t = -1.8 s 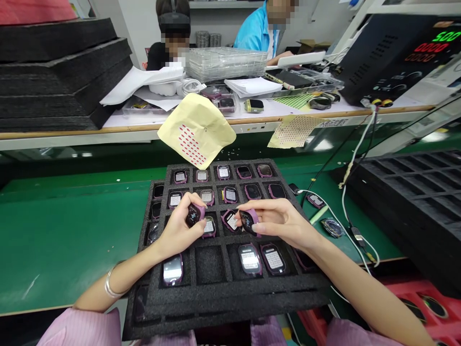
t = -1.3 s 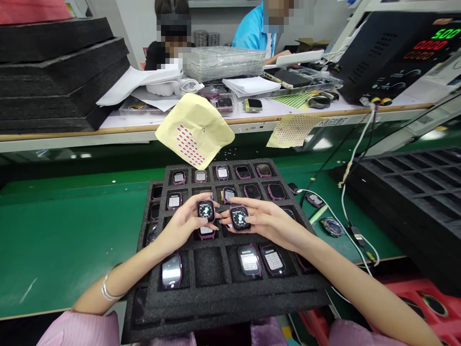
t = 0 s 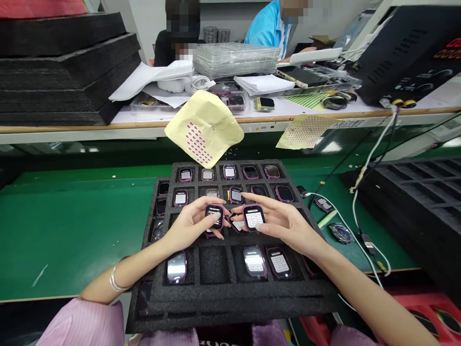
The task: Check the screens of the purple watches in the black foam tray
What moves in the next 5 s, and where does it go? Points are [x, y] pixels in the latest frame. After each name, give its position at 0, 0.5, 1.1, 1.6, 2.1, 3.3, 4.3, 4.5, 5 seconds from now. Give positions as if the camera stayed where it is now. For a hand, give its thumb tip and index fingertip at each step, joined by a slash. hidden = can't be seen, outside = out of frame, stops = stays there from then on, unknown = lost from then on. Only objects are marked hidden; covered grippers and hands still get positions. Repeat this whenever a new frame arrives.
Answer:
purple smartwatch: [214, 216] [213, 216] [214, 217] [211, 202] [210, 206] [208, 208] [207, 208] [205, 209] [214, 206]
purple smartwatch: [254, 217] [264, 222] [272, 226] stops
purple smartwatch: [259, 191] [259, 191] [258, 194] [261, 183] [253, 199] [253, 207] [254, 208] [264, 210] [250, 204]
left hand: [221, 213]/[226, 203] [222, 219]/[225, 203] [223, 220]/[224, 204] [221, 209]/[221, 194] [220, 210]/[220, 199] [216, 213]/[217, 202] [215, 212]/[216, 203] [217, 212]/[212, 203] [221, 205]/[223, 192]
right hand: [256, 225]/[241, 194] [261, 234]/[250, 209] [252, 193]/[253, 189] [256, 178]/[250, 172] [256, 200]/[241, 185] [256, 212]/[242, 194] [254, 214]/[242, 195] [266, 217]/[254, 195] [251, 201]/[238, 188]

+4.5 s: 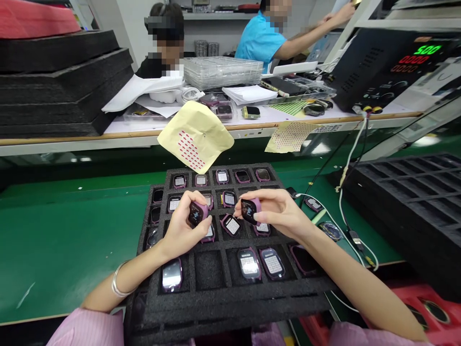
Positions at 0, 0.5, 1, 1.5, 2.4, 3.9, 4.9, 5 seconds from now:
purple smartwatch: [197, 213] [207, 210] [209, 212] [202, 213] [200, 216] [196, 216] [205, 211] [207, 211]
purple smartwatch: [251, 210] [240, 207] [244, 206] [240, 209] [239, 216] [246, 214] [236, 209] [238, 211]
left hand: [209, 215]/[204, 207] [213, 209]/[215, 196] [209, 216]/[216, 198] [214, 219]/[210, 204] [209, 220]/[209, 210] [206, 218]/[202, 210] [212, 213]/[213, 198] [211, 213]/[214, 199]
right hand: [255, 218]/[243, 197] [242, 204]/[229, 191] [244, 208]/[232, 187] [243, 207]/[229, 190] [243, 225]/[230, 204] [249, 225]/[237, 202] [240, 209]/[227, 197] [240, 210]/[228, 197]

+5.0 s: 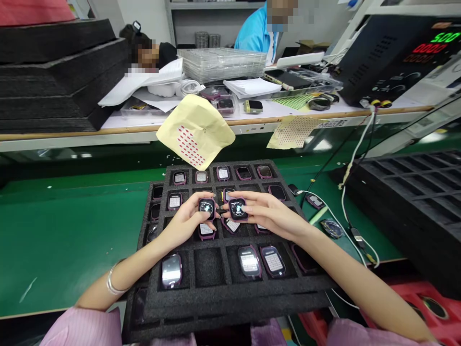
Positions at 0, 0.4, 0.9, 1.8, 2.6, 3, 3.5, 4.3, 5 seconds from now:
purple smartwatch: [207, 209] [209, 211] [211, 212] [209, 212] [201, 211] [200, 210] [199, 211] stops
purple smartwatch: [238, 209] [239, 208] [240, 210] [251, 190] stops
purple smartwatch: [243, 172] [243, 172] [243, 172] [243, 172] [242, 164] [229, 192] [231, 202] stops
left hand: [211, 210]/[215, 196] [209, 215]/[218, 198] [212, 218]/[221, 200] [220, 221]/[218, 198] [213, 216]/[213, 201] [208, 213]/[209, 202] [210, 216]/[210, 204] [210, 216]/[210, 205] [207, 218]/[210, 209]
right hand: [241, 207]/[228, 194] [242, 213]/[228, 190] [238, 210]/[228, 191] [246, 202]/[240, 183] [235, 166]/[237, 163] [233, 186]/[224, 175] [237, 207]/[226, 191] stops

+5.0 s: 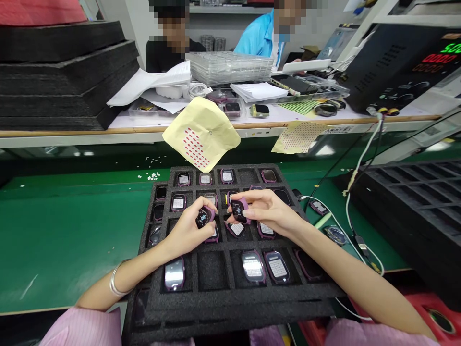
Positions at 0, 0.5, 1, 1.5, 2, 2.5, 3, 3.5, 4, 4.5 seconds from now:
purple smartwatch: [204, 217] [205, 218] [204, 216] [203, 214] [200, 216] [207, 208] [211, 210] stops
purple smartwatch: [239, 210] [238, 208] [237, 215] [238, 215] [245, 214] [238, 205] [241, 202] [244, 204] [245, 202] [247, 175]
left hand: [211, 221]/[215, 212] [211, 222]/[215, 214] [212, 220]/[214, 214] [210, 218]/[213, 210] [210, 218]/[210, 211] [213, 206]/[215, 196] [211, 214]/[220, 197] [213, 216]/[222, 198] [217, 210]/[222, 198] [216, 211]/[222, 200]
right hand: [245, 213]/[231, 197] [241, 212]/[229, 196] [241, 220]/[226, 204] [240, 220]/[227, 203] [248, 217]/[236, 199] [241, 203]/[228, 192] [242, 205]/[233, 186] [242, 203]/[234, 189] [247, 198]/[235, 184] [243, 180]/[242, 167]

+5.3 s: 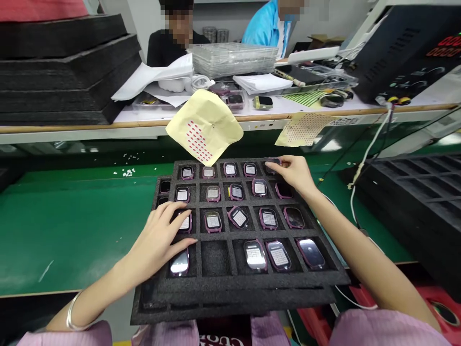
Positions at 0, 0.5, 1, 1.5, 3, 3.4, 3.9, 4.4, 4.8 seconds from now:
purple smartwatch: [272, 166] [267, 172] [259, 181] [256, 182] [250, 195] stops
purple smartwatch: [179, 261] [182, 257] [186, 260] [204, 206] [212, 204] [212, 205] [210, 201] [217, 201] [219, 203]
left hand: [191, 237]/[192, 216] [181, 260]/[177, 249] [185, 263]/[185, 248] [208, 196]/[212, 190] [219, 207]/[222, 187] [219, 209]/[224, 190] [218, 206]/[218, 183] [224, 203]/[221, 190] [220, 204]/[224, 191]
right hand: [266, 163]/[271, 164] [273, 167]/[266, 160] [263, 179]/[252, 165] [264, 179]/[246, 164] [256, 195]/[241, 181] [257, 195]/[242, 182] [260, 195]/[245, 180] [256, 192]/[241, 180] [255, 195]/[241, 179]

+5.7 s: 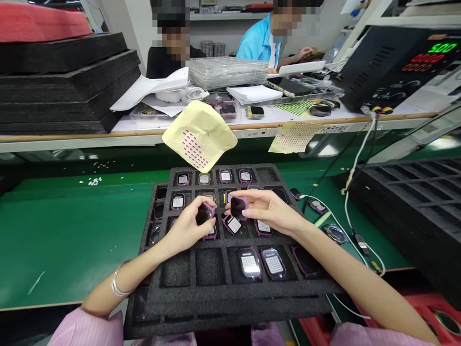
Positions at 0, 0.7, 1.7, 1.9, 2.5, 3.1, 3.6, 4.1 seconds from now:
purple smartwatch: [238, 207] [240, 207] [242, 206] [241, 207] [250, 209] [242, 203] [243, 206] [244, 208]
purple smartwatch: [205, 213] [204, 211] [204, 210] [204, 211] [200, 212] [212, 210] [213, 211] [214, 213]
left hand: [212, 218]/[215, 207] [211, 217]/[215, 204] [210, 216]/[216, 202] [210, 217]/[216, 202] [209, 217]/[211, 199] [214, 213]/[219, 197] [217, 215]/[220, 200] [221, 212]/[221, 202]
right hand: [242, 212]/[230, 193] [242, 213]/[232, 196] [242, 211]/[232, 195] [242, 212]/[232, 196] [252, 213]/[237, 195] [245, 205]/[233, 188] [244, 208]/[232, 189] [244, 200]/[232, 190]

